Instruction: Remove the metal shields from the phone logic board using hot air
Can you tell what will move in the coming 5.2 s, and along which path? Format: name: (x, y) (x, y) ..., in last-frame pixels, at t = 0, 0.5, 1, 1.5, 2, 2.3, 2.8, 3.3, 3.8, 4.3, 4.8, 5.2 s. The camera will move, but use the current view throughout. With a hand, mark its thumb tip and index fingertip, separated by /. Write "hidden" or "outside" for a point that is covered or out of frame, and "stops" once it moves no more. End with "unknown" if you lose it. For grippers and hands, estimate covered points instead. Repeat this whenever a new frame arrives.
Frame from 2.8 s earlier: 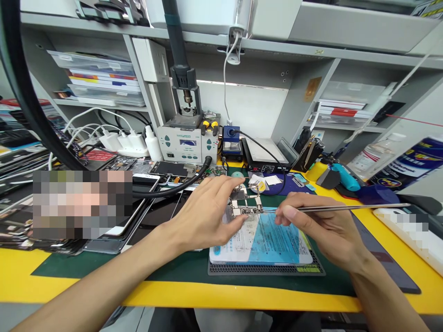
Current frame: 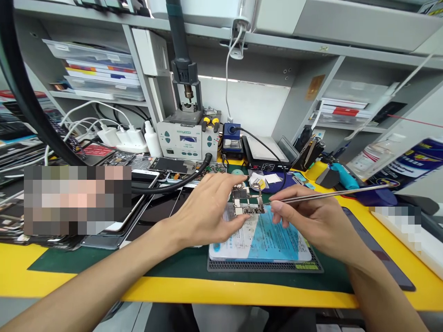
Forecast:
phone logic board: (248, 201) (250, 209) (250, 210) (250, 209) (251, 209) (251, 209) (252, 209) (256, 210) stops
long metal tweezers: (325, 196) (320, 198) (319, 199) (320, 201) (322, 205) (324, 205) (331, 206) (335, 218) stops
left hand: (246, 216)/(246, 179) (249, 223)/(250, 187) (250, 224)/(251, 187) (251, 226)/(251, 189) (251, 226)/(251, 189) (251, 225)/(250, 189) (251, 225)/(252, 189) (253, 229)/(255, 188) (253, 230)/(255, 190) stops
right hand: (272, 204)/(272, 207) (269, 205)/(268, 208) (268, 209)/(268, 214) (268, 210)/(269, 216) (268, 210)/(269, 217) (268, 210)/(270, 219) (274, 212)/(273, 218) (284, 218)/(284, 221) stops

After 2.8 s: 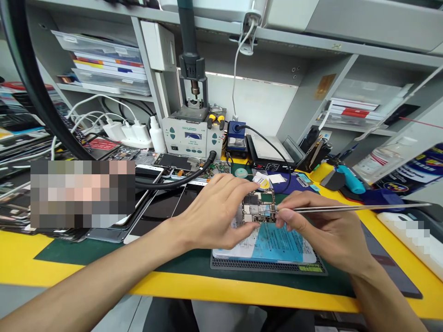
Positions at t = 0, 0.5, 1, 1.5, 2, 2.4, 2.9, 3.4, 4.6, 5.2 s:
phone logic board: (258, 208) (263, 209) (264, 211) (264, 211) (263, 212) (263, 212) (263, 211) (255, 198) stops
long metal tweezers: (343, 208) (348, 220) (346, 222) (348, 223) (347, 222) (347, 222) (348, 224) (332, 236) (316, 250) (316, 250)
left hand: (257, 224)/(259, 188) (258, 228)/(263, 188) (259, 230)/(262, 189) (261, 230)/(262, 188) (261, 230)/(261, 188) (261, 230)/(261, 188) (261, 232)/(261, 188) (259, 215)/(248, 175) (258, 213)/(250, 183) (256, 212)/(250, 183)
right hand: (281, 212)/(281, 219) (292, 219)/(293, 222) (289, 220)/(289, 221) (290, 220)/(290, 221) (289, 221)/(288, 223) (289, 220)/(289, 222) (288, 222)/(288, 223) (289, 222)/(291, 218) (282, 226)/(283, 229) (281, 224)/(282, 229)

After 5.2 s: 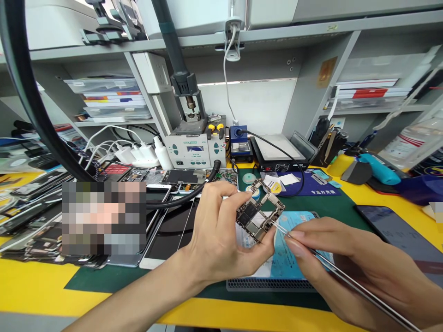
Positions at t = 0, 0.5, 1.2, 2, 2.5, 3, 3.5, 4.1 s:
phone logic board: (260, 211) (260, 211) (273, 228) (293, 242) (288, 233) (278, 235) (273, 236) (274, 236)
long metal tweezers: (343, 276) (343, 275) (411, 211) (243, 107) (233, 112) (285, 110) (323, 157) (327, 168)
left hand: (267, 226)/(253, 197) (267, 225)/(251, 196) (278, 249)/(270, 213) (285, 262)/(276, 227) (276, 241)/(269, 220) (275, 259)/(269, 224) (266, 234)/(264, 214) (224, 147)/(218, 150)
right hand: (295, 241)/(297, 249) (295, 237)/(296, 247) (368, 169)/(339, 179) (238, 119)/(243, 117) (230, 121)/(235, 119) (269, 109)/(269, 112) (305, 154)/(305, 172) (305, 165)/(320, 190)

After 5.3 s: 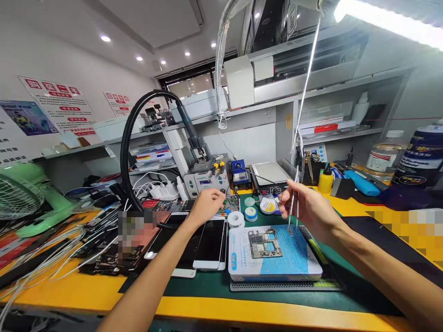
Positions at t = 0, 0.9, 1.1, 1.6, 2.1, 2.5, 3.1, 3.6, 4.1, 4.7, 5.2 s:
long metal tweezers: (294, 198) (282, 202) (283, 200) (295, 191) (300, 189) (294, 194) (297, 192) (296, 199) (309, 193) (302, 206) (285, 206)
left hand: (226, 196)/(223, 197) (215, 200)/(211, 201) (210, 200)/(208, 200) (207, 197)/(204, 198) (204, 196)/(201, 198) (215, 202)/(211, 206) (264, 261)/(259, 234) (260, 263)/(258, 235) (256, 256)/(257, 230) (251, 248)/(255, 226) (247, 246)/(252, 221)
right hand: (284, 178)/(283, 199) (263, 207)/(292, 222) (263, 206)/(297, 218) (269, 196)/(291, 224) (270, 187)/(275, 201) (262, 199)/(264, 202) (265, 193)/(264, 188) (265, 197)/(266, 196) (274, 202)/(282, 205) (275, 217)/(282, 219) (261, 215)/(263, 216)

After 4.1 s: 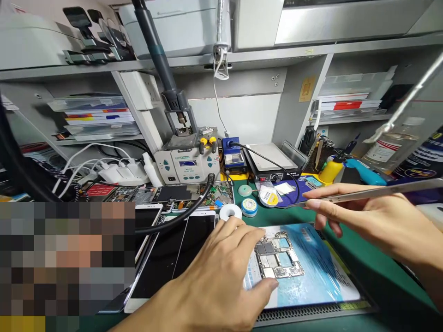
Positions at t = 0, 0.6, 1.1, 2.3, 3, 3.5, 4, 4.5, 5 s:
phone logic board: (278, 256) (275, 254) (270, 249) (273, 249) (271, 250) (273, 251) (273, 251) (270, 247) (268, 244)
long metal tweezers: (370, 193) (347, 210) (335, 214) hidden hidden (324, 225) (324, 224) (320, 227) (347, 208)
left hand: (274, 283)/(269, 239) (265, 270)/(272, 237) (258, 266)/(266, 228) (253, 265)/(266, 224) (255, 271)/(261, 221) (254, 276)/(260, 222) (253, 279)/(263, 224) (253, 271)/(262, 218) (253, 266)/(261, 217)
right hand: (308, 203)/(303, 203) (299, 222)/(305, 223) (288, 224)/(284, 221) unknown

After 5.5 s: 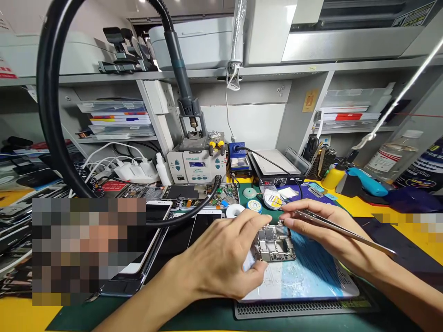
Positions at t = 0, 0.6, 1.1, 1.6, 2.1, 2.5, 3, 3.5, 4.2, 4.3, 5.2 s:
phone logic board: (274, 243) (278, 242) (267, 237) (266, 236) (266, 236) (266, 240) stops
long metal tweezers: (339, 230) (340, 224) (351, 212) (329, 233) (328, 240) (323, 258) (324, 259) (323, 258) (325, 257) stops
left hand: (259, 259)/(273, 220) (267, 261)/(270, 224) (256, 256)/(259, 218) (254, 253)/(258, 217) (254, 253)/(256, 219) (261, 259)/(255, 232) (262, 258)/(253, 246) stops
right hand: (285, 219)/(281, 210) (288, 212)/(283, 206) (310, 204)/(309, 207) (294, 239)/(298, 235) (289, 255)/(296, 245) (294, 252)/(301, 257) (291, 254)/(298, 261) (287, 253)/(296, 260) (287, 254)/(297, 260) (287, 253)/(297, 258) (289, 245)/(299, 261)

